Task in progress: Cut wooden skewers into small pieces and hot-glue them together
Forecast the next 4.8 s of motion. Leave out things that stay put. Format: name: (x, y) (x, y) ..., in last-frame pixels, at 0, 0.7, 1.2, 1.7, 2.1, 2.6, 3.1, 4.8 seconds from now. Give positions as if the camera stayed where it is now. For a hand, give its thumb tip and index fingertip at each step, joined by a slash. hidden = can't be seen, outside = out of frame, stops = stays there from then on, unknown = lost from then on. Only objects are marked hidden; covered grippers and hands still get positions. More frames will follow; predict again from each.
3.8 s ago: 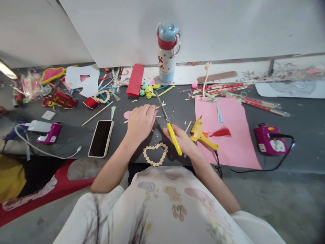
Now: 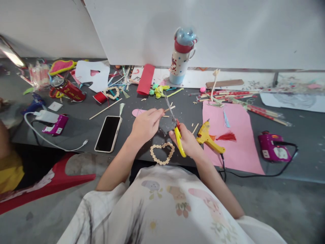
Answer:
yellow and red handled scissors: (175, 125) (178, 120) (180, 116) (178, 117) (177, 123) (176, 125) (177, 123) (170, 109)
wooden skewer: (160, 113) hidden hidden (160, 106) (160, 111) (162, 112) (163, 110) hidden
left hand: (162, 115)/(164, 114) (170, 117)/(172, 107) (184, 135)/(184, 124) (183, 135)/(184, 125) (164, 113)/(162, 111) (164, 114)/(161, 120) (166, 111)/(161, 117) (202, 132)/(196, 130)

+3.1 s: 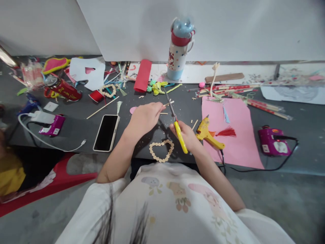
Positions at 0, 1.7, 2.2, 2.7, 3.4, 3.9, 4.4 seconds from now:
yellow and red handled scissors: (175, 121) (168, 106) (168, 106) (176, 115) (176, 121) (179, 117) (183, 117)
wooden skewer: (160, 107) hidden hidden hidden (163, 107) (164, 108) (164, 100)
left hand: (164, 109)/(159, 114) (201, 128)/(195, 127) (200, 129)/(195, 128) (170, 102)/(171, 99) (161, 112)/(163, 112) (173, 106)/(170, 112) (167, 100)/(169, 100)

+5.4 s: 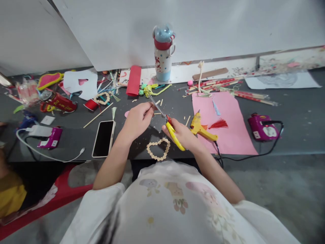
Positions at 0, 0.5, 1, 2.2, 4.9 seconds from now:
yellow and red handled scissors: (167, 121) (166, 121) (162, 111) (161, 109) hidden
wooden skewer: (152, 106) (151, 107) hidden (143, 111) (156, 104)
left hand: (152, 109)/(154, 115) (152, 108)/(152, 116) (192, 126)/(191, 124) (178, 119)/(178, 119) (163, 113)/(163, 105)

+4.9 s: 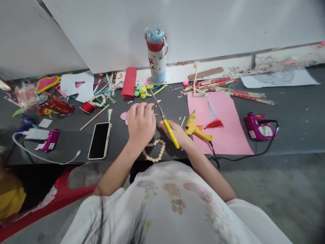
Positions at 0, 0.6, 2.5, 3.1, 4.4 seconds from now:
yellow and red handled scissors: hidden (163, 126) (162, 113) (161, 116) (159, 122)
wooden skewer: (151, 106) (147, 115) (93, 112) (93, 112) (121, 105)
left hand: (155, 114)/(156, 107) (146, 119)/(148, 125) (170, 131)/(173, 126) (124, 115)/(128, 116) (124, 110)/(124, 110)

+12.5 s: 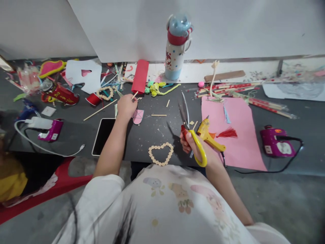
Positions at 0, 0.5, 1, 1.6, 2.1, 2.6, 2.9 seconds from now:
yellow and red handled scissors: (188, 130) (185, 130) (177, 133) (187, 144) (190, 141) stops
wooden skewer: (134, 97) (137, 97) (158, 110) (186, 124) (189, 122) (188, 118) (190, 116)
left hand: (136, 101)/(136, 102) (137, 102)/(137, 103) (158, 112)/(159, 117) (187, 125)/(182, 126) (189, 125)/(182, 126) (187, 121)/(183, 123) (187, 122)/(190, 118)
right hand: (185, 134)/(182, 140) (182, 135)/(182, 142) (173, 141)/(178, 145) (183, 152)/(185, 152) (187, 152)/(189, 151) stops

